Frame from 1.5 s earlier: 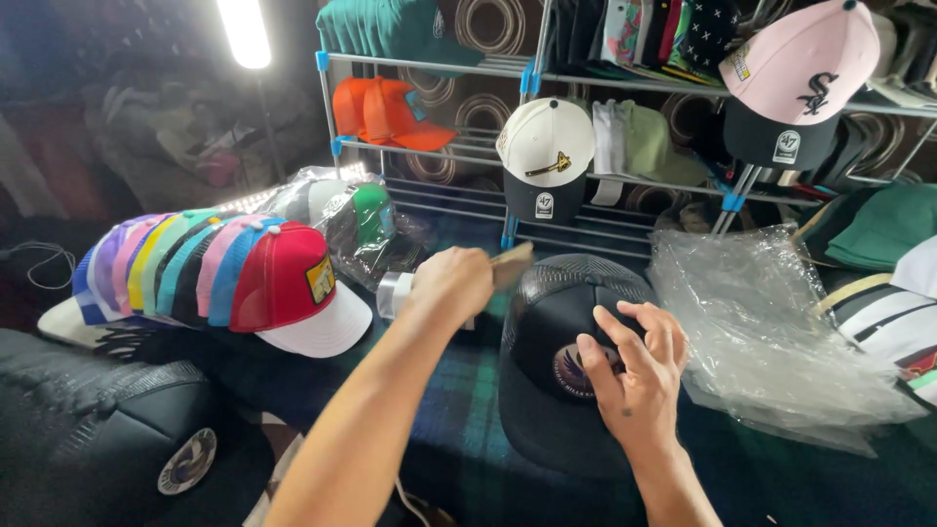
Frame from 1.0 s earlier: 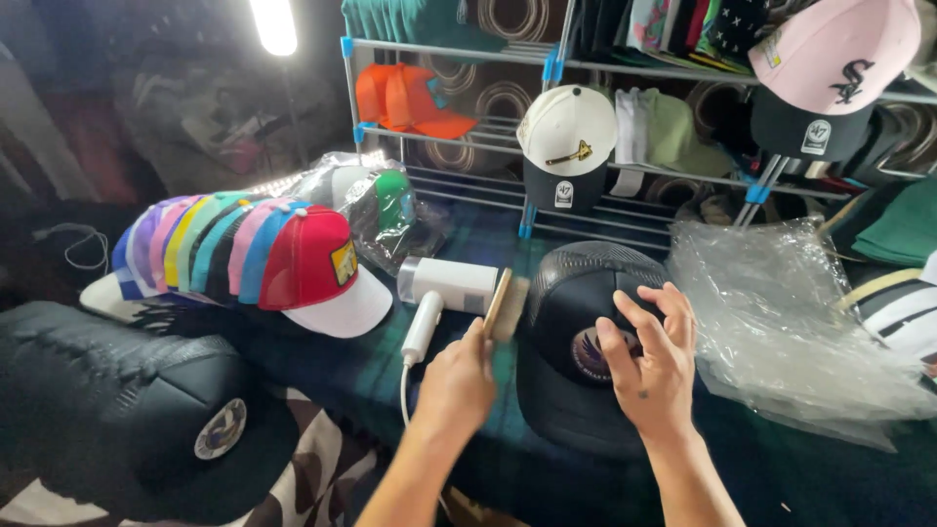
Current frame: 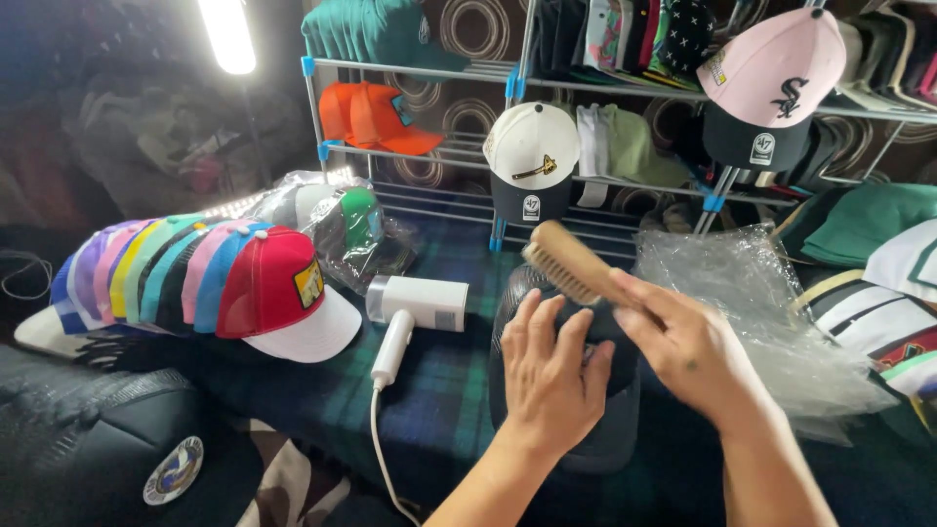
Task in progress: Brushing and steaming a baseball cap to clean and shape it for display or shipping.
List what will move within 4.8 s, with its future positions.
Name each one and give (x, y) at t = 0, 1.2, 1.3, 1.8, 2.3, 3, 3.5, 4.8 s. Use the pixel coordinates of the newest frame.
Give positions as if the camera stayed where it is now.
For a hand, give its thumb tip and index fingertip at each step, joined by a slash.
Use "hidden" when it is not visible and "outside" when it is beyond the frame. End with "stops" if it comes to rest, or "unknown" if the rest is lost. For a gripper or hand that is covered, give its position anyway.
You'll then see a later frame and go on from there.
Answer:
wooden bristle brush: (580, 271) (598, 261) (610, 275) (656, 355) (664, 302) (506, 459) (700, 438) (516, 395)
left hand: (605, 345)/(587, 315) (612, 359)/(581, 321) (613, 361)/(584, 324) (609, 364)/(583, 328) (525, 412)/(496, 383) (440, 444)/(523, 438) (505, 433)/(511, 436) (514, 447)/(510, 465)
right hand: (625, 315)/(614, 278) (642, 291)/(634, 264) (648, 302)/(638, 278) (668, 379)/(650, 395) (687, 361)/(683, 360) (539, 493)/(545, 462) (737, 488)/(738, 483) (539, 433)/(557, 435)

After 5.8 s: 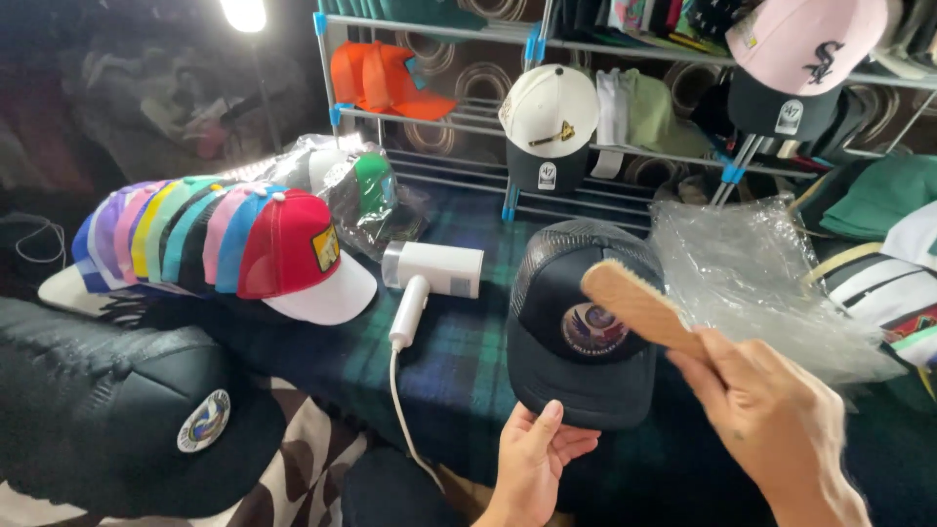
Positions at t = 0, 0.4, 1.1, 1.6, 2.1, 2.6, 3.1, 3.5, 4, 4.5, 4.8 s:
wooden bristle brush: (646, 312) (588, 268) (613, 327) (661, 371) (695, 377) (700, 272) (641, 391) (651, 321) (702, 290) (660, 242) (626, 219)
left hand: (556, 400)/(566, 395) (557, 401)/(563, 401) (557, 402)/(561, 393) (555, 400)/(563, 394) (552, 400)/(562, 395) (556, 398)/(561, 395) (546, 385)/(534, 429) (603, 289)/(594, 260) (610, 292)/(592, 265) (621, 294)/(609, 271) (624, 292)/(613, 270)
right hand: (683, 356)/(700, 333) (621, 315)/(634, 291) (647, 375)/(650, 350) (703, 410)/(709, 383) (724, 417)/(730, 396) (711, 316)/(709, 329) (669, 438)/(675, 424) (675, 375)/(677, 357) (716, 338)/(717, 323) (686, 266)/(683, 262) (657, 235)/(648, 231)

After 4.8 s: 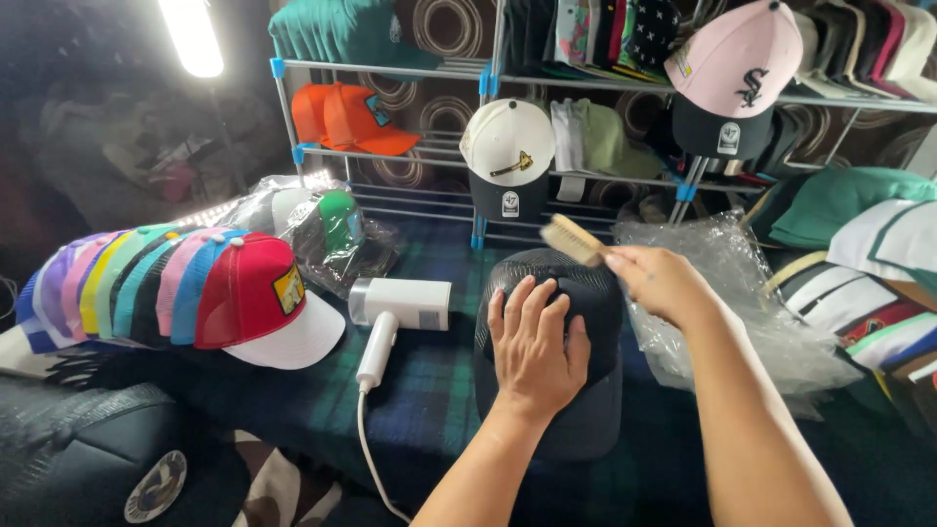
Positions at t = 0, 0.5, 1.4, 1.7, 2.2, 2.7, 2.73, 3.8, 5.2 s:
wooden bristle brush: (581, 244) (589, 260) (653, 322) (635, 314) (589, 217) (549, 233) (540, 234) (571, 249) (461, 337)
left hand: (579, 319)/(566, 298) (581, 316)/(568, 296) (581, 319)/(571, 303) (584, 318)/(573, 300) (595, 260)/(585, 227) (522, 231)/(538, 224) (509, 236)/(529, 232) (547, 250)/(559, 246) (457, 369)/(444, 344)
right hand: (611, 259)/(604, 255) (631, 278)/(618, 265) (672, 361)/(662, 349) (629, 315)/(643, 346) (578, 333)/(579, 279) (558, 331)/(566, 306) (558, 331)/(565, 306) (558, 329)/(564, 306) (551, 297)/(561, 269)

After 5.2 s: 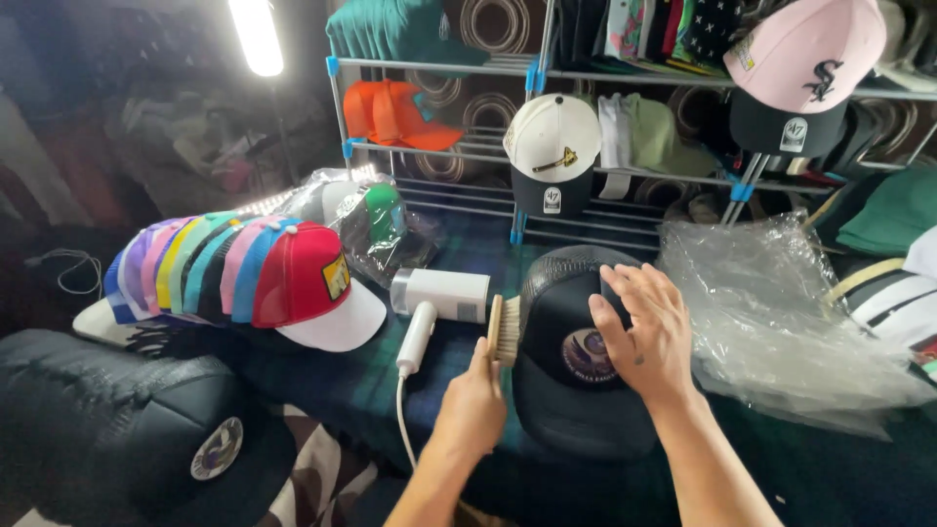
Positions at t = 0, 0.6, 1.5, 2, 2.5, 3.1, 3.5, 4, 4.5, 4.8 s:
wooden bristle brush: (499, 335) (522, 277) (487, 340) (513, 289) (586, 234) (599, 236) (549, 230) (506, 295) (489, 348) (545, 299)
left hand: (494, 366)/(482, 341) (488, 324)/(496, 282) (461, 384)/(467, 340) (492, 309)/(492, 300) (559, 233)/(554, 248) (573, 230)/(576, 235) (500, 240)/(532, 239) (473, 310)/(475, 304) (480, 382)/(468, 353) (596, 332)/(576, 332)
right hand: (594, 299)/(606, 272) (592, 308)/(610, 289) (599, 309)/(600, 291) (603, 310)/(601, 291) (602, 315)/(606, 292) (602, 313)/(605, 293) (605, 312)/(607, 292) (606, 313)/(607, 296) (602, 317)/(604, 296) (585, 380)/(592, 328)

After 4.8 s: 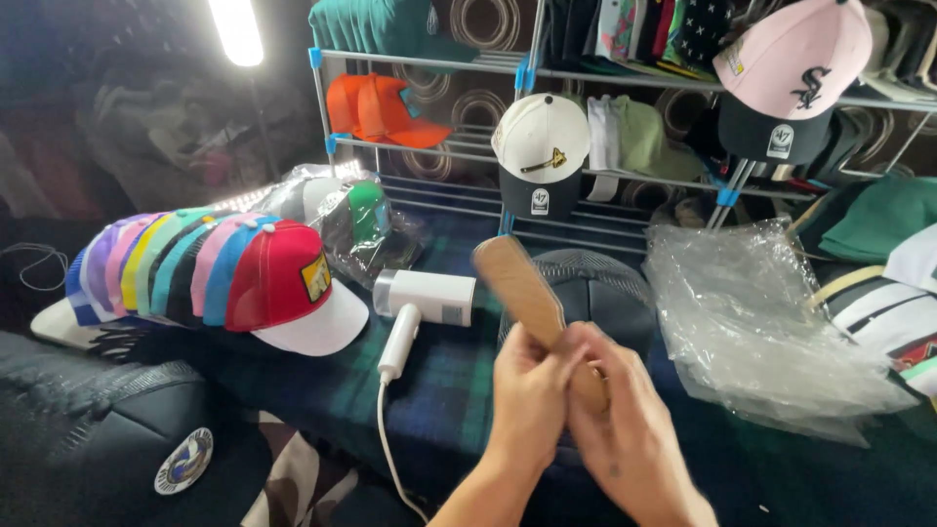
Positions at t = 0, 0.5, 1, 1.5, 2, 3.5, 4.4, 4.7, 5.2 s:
wooden bristle brush: (531, 305) (601, 241) (591, 259) (674, 275) (676, 364) (613, 451) (708, 399) (521, 364) (627, 316)
left hand: (583, 339)/(563, 339) (616, 345)/(597, 311) (615, 348)/(595, 309) (585, 382)/(572, 342) (542, 408)/(493, 372) (515, 429)/(532, 446) (536, 434)/(519, 452) (533, 440)/(511, 452) (533, 437)/(522, 451)
right hand: (572, 390)/(579, 336) (630, 250)/(619, 247) (630, 278)/(611, 262) (706, 303)/(695, 286) (688, 387)/(670, 385) (650, 500)/(641, 476) (744, 446)/(766, 430) (567, 400)/(551, 356) (659, 362)/(660, 354)

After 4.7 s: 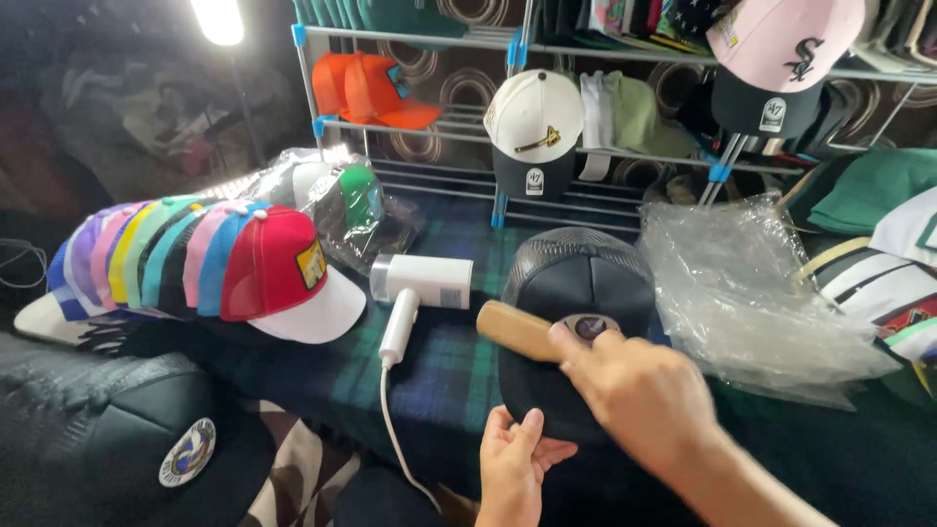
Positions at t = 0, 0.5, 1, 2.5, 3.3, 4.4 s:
wooden bristle brush: (529, 335) (628, 287) (531, 388) (653, 262) (614, 229) (736, 415)
left hand: (536, 412)/(515, 424) (537, 409)/(526, 422) (533, 410)/(523, 418) (627, 316)/(606, 280) (625, 319)/(603, 283) (516, 289)/(499, 276)
right hand: (571, 371)/(555, 329) (658, 331)/(658, 324) (569, 414)/(561, 385) (663, 303)/(655, 306) (641, 256)/(641, 266) (653, 288)/(609, 290)

